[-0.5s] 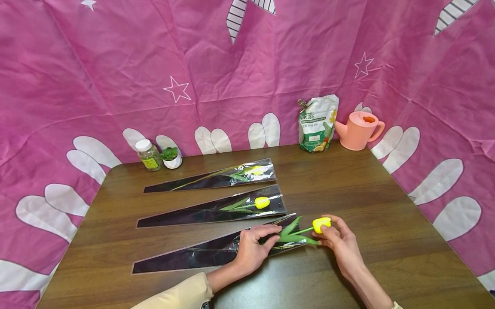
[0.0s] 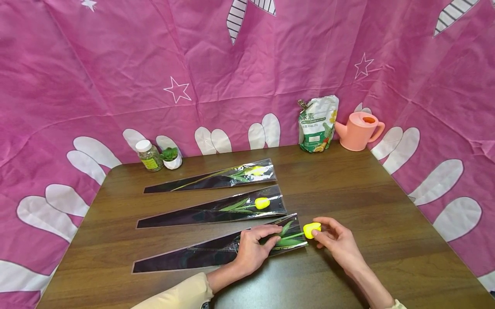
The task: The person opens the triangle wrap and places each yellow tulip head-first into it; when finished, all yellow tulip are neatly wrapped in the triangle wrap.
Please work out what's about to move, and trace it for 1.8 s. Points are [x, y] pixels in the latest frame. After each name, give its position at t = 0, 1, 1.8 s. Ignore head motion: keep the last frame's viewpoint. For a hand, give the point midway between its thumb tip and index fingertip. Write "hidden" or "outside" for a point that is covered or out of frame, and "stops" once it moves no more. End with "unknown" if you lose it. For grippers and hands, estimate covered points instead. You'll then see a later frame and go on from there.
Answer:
yellow tulip with green stem and leaves: [308, 232] [293, 238] [285, 244]
right hand: [310, 228] [299, 236] [294, 238]

